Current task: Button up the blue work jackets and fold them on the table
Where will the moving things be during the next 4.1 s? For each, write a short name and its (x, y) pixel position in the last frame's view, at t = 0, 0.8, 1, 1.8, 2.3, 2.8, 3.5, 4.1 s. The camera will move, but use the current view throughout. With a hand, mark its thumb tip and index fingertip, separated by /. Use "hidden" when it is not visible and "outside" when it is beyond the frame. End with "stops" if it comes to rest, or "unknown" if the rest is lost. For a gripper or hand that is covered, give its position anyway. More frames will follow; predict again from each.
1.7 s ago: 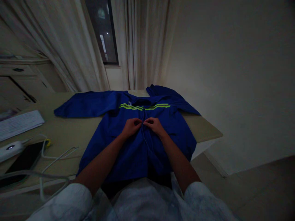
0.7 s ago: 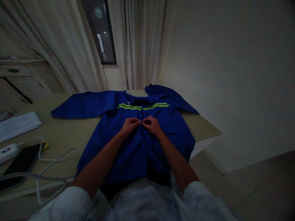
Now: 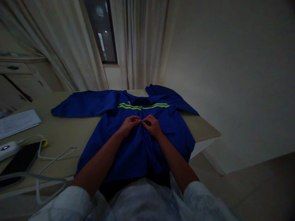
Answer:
left hand: (142, 122)/(140, 119) (141, 121)/(138, 118) (142, 120)/(139, 118) (142, 119)/(139, 117) (143, 119)/(139, 118) (141, 119)/(137, 118) (115, 141)/(115, 131) (115, 167)/(109, 151)
right hand: (142, 122)/(142, 123) (141, 123)/(140, 122) (141, 123)/(141, 122) (141, 122)/(140, 122) (140, 123)/(142, 122) (140, 124)/(139, 123) (171, 131)/(176, 126) (156, 170)/(147, 161)

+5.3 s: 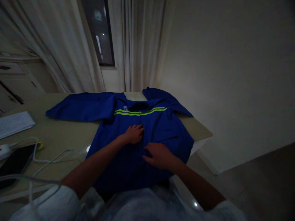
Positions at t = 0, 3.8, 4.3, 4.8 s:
blue work jacket with reflective stripes: (141, 140) (141, 137) (141, 137) (140, 129)
left hand: (141, 132)/(144, 130) (138, 100)/(137, 98) (121, 106)/(115, 106) unknown
right hand: (145, 151)/(146, 148) (163, 95)/(160, 96) (165, 102)/(167, 102) (163, 94)/(166, 93)

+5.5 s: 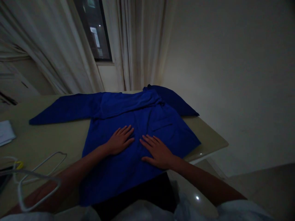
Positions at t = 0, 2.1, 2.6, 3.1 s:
blue work jacket with reflective stripes: (136, 138) (131, 130) (132, 173) (191, 124)
left hand: (131, 135)/(132, 125) (98, 135)/(96, 136) (95, 145)/(96, 151) (163, 143)/(159, 133)
right hand: (142, 157)/(140, 137) (176, 125)/(176, 122) (189, 153)/(186, 144) unknown

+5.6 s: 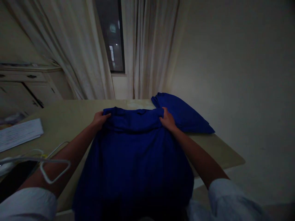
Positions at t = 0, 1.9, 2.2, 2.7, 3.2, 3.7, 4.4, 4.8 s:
blue work jacket with reflective stripes: (135, 160) (141, 150) (145, 149) (145, 148) (145, 147) (147, 151) (148, 151) (148, 147)
left hand: (113, 112)/(110, 113) (109, 112)/(109, 110) (135, 127)/(133, 120) (136, 128)/(134, 121) (136, 128)/(134, 121) (132, 127)/(135, 124) (144, 128)/(145, 129) (151, 130)/(148, 124)
right hand: (161, 116)/(162, 107) (141, 131)/(140, 123) (160, 123)/(159, 116) (145, 109)/(144, 109) (133, 111)/(131, 110) (159, 141)/(152, 133) (149, 139)/(146, 134) (149, 141)/(150, 138)

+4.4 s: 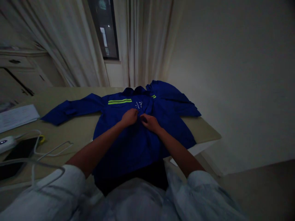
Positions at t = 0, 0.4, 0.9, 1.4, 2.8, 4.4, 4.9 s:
blue work jacket with reflective stripes: (141, 134) (141, 131) (140, 129) (140, 131) (132, 136) (132, 137) (133, 138)
left hand: (137, 114)/(138, 115) (144, 116)/(141, 111) (144, 114)/(141, 109) (154, 195)/(156, 187) (143, 169)/(150, 186) (144, 177)/(145, 183) (142, 173)/(144, 192)
right hand: (142, 123)/(139, 119) (142, 124)/(143, 122) (152, 158)/(154, 159) (151, 157)/(146, 154) (139, 161)/(147, 161) (137, 167)/(145, 167) (133, 168)/(144, 166)

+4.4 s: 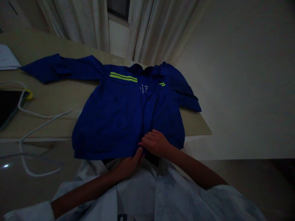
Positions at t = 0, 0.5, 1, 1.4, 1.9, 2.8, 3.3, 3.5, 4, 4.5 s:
blue work jacket with reflective stripes: (136, 115) (137, 117) (137, 115) (138, 113) (140, 110) (140, 111) (142, 111) (142, 112) (140, 114) (137, 115)
left hand: (142, 152)/(141, 156) (142, 148)/(140, 163) (142, 148)/(139, 163) (144, 173)/(147, 172) (141, 135)/(142, 123) (141, 134)/(142, 123) (140, 134)/(142, 122) (139, 151)/(138, 150) (143, 150)/(139, 157) (143, 151)/(139, 154)
right hand: (139, 143)/(145, 144) (135, 143)/(145, 144) (137, 138)/(144, 142) (140, 146)/(145, 147) (141, 150)/(140, 150) (138, 149)/(141, 153) (142, 152)/(144, 152) (142, 151)/(144, 152) (142, 145)/(147, 148) (137, 143)/(144, 144)

